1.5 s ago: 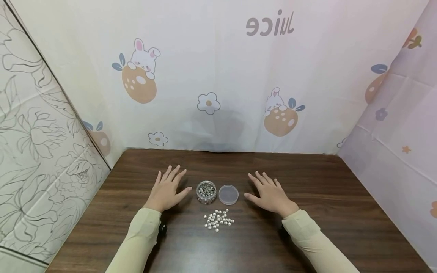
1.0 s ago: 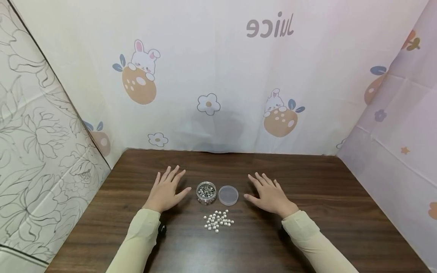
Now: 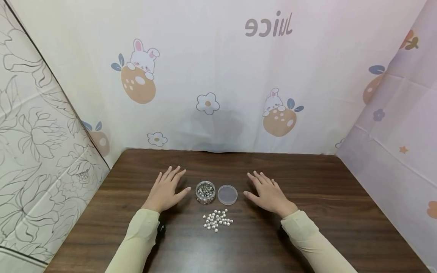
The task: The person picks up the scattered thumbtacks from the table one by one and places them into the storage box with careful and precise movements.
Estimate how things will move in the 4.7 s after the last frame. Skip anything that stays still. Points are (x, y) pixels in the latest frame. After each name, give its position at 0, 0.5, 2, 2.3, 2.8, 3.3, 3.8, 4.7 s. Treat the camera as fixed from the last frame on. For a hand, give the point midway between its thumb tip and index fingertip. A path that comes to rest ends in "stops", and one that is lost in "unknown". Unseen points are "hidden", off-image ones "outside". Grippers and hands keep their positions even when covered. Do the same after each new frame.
left hand: (194, 180) (200, 181) (215, 188) (215, 190) stops
right hand: (253, 184) (251, 185) (238, 197) (236, 198) (233, 204) (233, 209) stops

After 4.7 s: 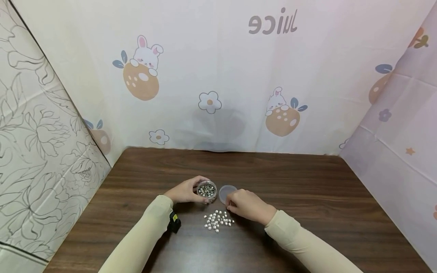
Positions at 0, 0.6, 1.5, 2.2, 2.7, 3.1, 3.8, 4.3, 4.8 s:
silver thumbtack: (227, 207) (222, 191) (212, 185) hidden hidden hidden hidden hidden hidden
silver thumbtack: (233, 221) (233, 221) (233, 221) (233, 221) (233, 221) (233, 221) (232, 220) (231, 217) (226, 210)
right hand: (234, 208) (228, 194) (218, 188) (224, 195) (234, 214) (238, 221) (240, 221) (240, 220) (235, 213)

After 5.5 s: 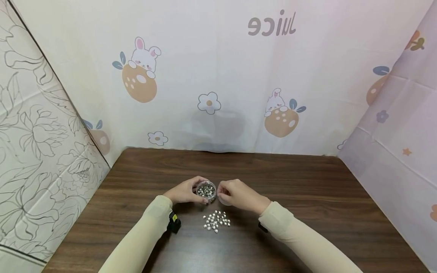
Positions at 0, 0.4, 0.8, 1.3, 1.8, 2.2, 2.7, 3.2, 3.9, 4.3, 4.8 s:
silver thumbtack: (218, 195) (213, 189) (211, 187) hidden hidden hidden hidden hidden hidden hidden hidden
silver thumbtack: (225, 213) (225, 213) (225, 213) (225, 213) (225, 213) (225, 213) (225, 213) (225, 213) (224, 211) (223, 210) (221, 203)
right hand: (225, 197) (219, 192) (218, 190) (219, 192) (223, 203) (229, 210) (230, 214) (230, 214) (231, 213) (231, 211) (228, 205)

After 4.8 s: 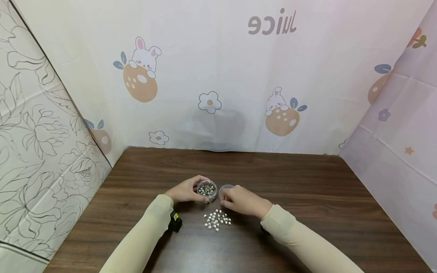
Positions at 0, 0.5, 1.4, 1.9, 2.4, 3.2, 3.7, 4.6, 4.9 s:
silver thumbtack: (221, 202) (217, 195) (212, 186) hidden hidden hidden hidden hidden hidden
right hand: (228, 204) (223, 197) (219, 187) (222, 191) (230, 205) (235, 219) (237, 220) (237, 216) (236, 212)

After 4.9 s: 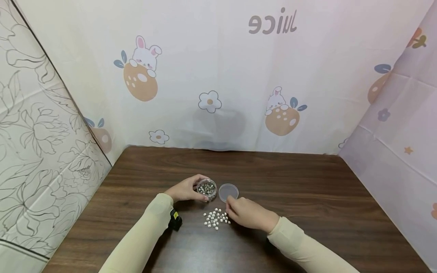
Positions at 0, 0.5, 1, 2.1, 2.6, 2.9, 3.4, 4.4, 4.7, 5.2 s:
silver thumbtack: (227, 212) (222, 205) (216, 194) (209, 190) hidden hidden hidden hidden hidden hidden
right hand: (235, 211) (231, 206) (223, 195) (215, 192) (217, 193) (220, 194) (226, 203) (231, 215) (231, 215) (231, 211)

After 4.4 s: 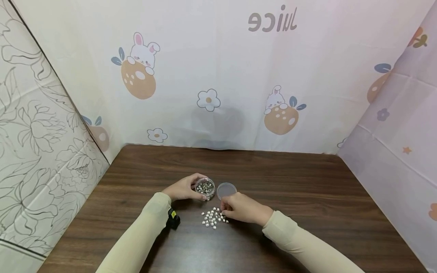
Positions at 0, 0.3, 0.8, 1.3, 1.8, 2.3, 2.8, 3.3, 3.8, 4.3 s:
silver thumbtack: (223, 212) (223, 212) (222, 210) (220, 203) (216, 193) (211, 187) (206, 187) hidden hidden hidden
right hand: (229, 214) (230, 214) (230, 210) (227, 204) (223, 194) (217, 189) (212, 190) (211, 192) (220, 199) (230, 213)

